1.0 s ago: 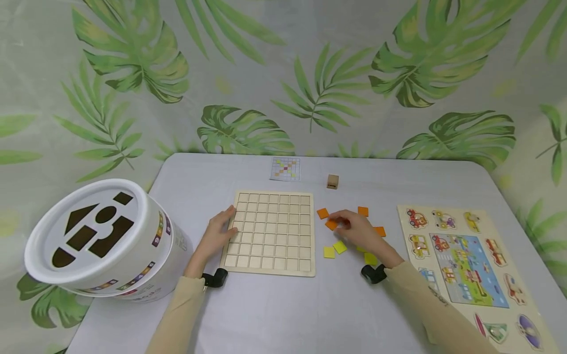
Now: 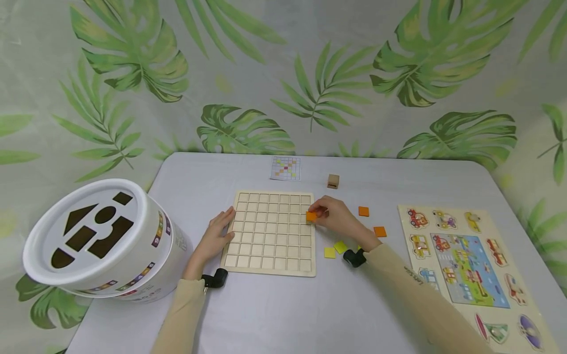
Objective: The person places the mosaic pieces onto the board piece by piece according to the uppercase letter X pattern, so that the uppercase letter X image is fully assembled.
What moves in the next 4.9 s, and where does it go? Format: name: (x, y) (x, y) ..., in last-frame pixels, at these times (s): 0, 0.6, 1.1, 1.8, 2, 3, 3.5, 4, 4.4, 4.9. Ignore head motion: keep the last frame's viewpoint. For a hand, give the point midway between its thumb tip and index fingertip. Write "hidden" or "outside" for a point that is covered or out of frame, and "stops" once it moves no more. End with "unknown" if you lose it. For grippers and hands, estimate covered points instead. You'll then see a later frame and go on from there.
orange square tile: (312, 216) (261, 206) (252, 205) stops
yellow square tile: (340, 247) (340, 247) (340, 247) (340, 247) (340, 247) (332, 231) (296, 208) stops
right hand: (314, 217) (266, 206) (258, 205) (294, 203) (322, 213) (334, 231) (302, 209) (299, 207) (332, 205) (368, 210)

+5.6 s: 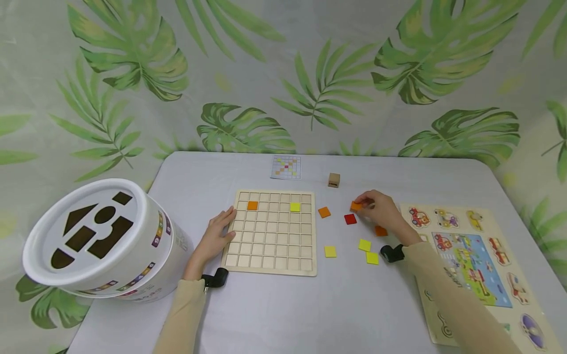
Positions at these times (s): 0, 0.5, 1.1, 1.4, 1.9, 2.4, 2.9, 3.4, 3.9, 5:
orange square tile: (252, 206) (252, 206) (252, 206) (252, 206) (252, 202) (285, 199) (320, 197) (326, 198) (333, 200) (333, 200)
orange square tile: (357, 206) (338, 205) (345, 204) stops
yellow square tile: (295, 207) (295, 207) (295, 207) (295, 207) (295, 207) (295, 207) (295, 207) (295, 207) (296, 206) (251, 203)
right hand: (359, 206) (341, 205) (321, 202) (270, 203) (258, 203) unknown

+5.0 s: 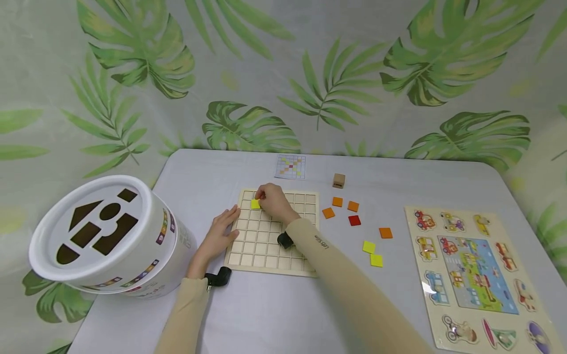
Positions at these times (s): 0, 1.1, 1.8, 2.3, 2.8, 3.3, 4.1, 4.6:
orange square tile: (338, 202) (338, 204) (310, 206) (300, 206) stops
yellow square tile: (334, 254) (334, 254) (334, 254) (334, 254) (334, 254) (334, 254) (319, 230) (272, 215)
right hand: (263, 200) (341, 203) (312, 206) (304, 207) (340, 205) (349, 227) (322, 230) (277, 216)

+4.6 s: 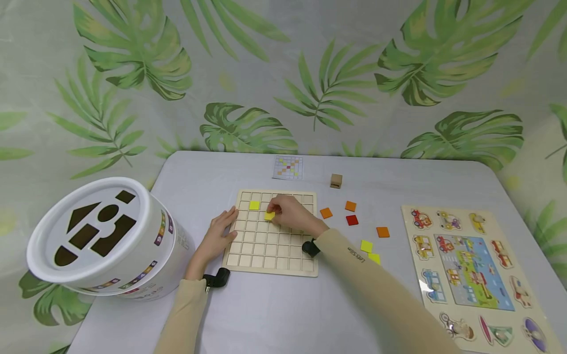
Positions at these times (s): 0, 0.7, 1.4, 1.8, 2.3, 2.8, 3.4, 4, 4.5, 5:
orange square tile: (326, 212) (326, 212) (326, 213) (326, 214) (307, 214) (286, 217) stops
red square tile: (352, 220) (352, 220) (352, 220) (352, 220) (352, 220) (352, 220) (353, 220) (353, 219) (321, 220) (276, 226)
right hand: (275, 216) (269, 215) (333, 210) (331, 215) (311, 215) (290, 218) (323, 210) (357, 221) (325, 221) (281, 226)

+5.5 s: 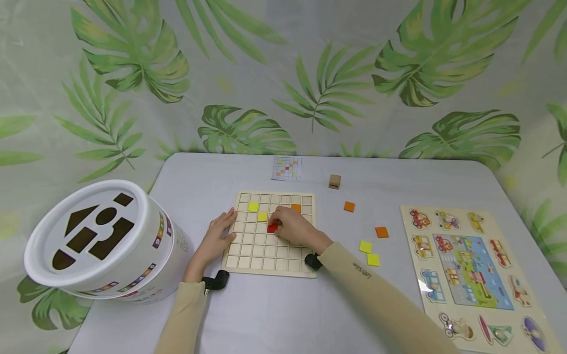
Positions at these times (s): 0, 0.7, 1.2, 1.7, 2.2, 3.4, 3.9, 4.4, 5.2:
orange square tile: (382, 232) (382, 232) (381, 231) (381, 232) hidden (278, 236) (259, 238) stops
right hand: (277, 228) (356, 234) (379, 234) (383, 233) (363, 229) (282, 236) (264, 238) (301, 233) (365, 246)

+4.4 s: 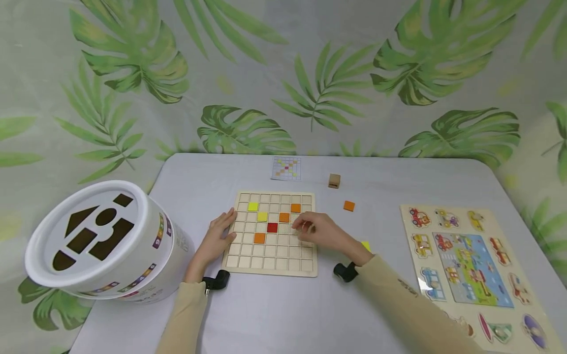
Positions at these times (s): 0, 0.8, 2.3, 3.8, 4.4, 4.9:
orange square tile: (349, 206) (349, 206) (349, 206) (338, 208) (259, 247) (246, 249)
yellow square tile: (366, 245) (363, 247) (283, 238) stops
right hand: (300, 232) (364, 245) (287, 238) (342, 209) (265, 245) (253, 248)

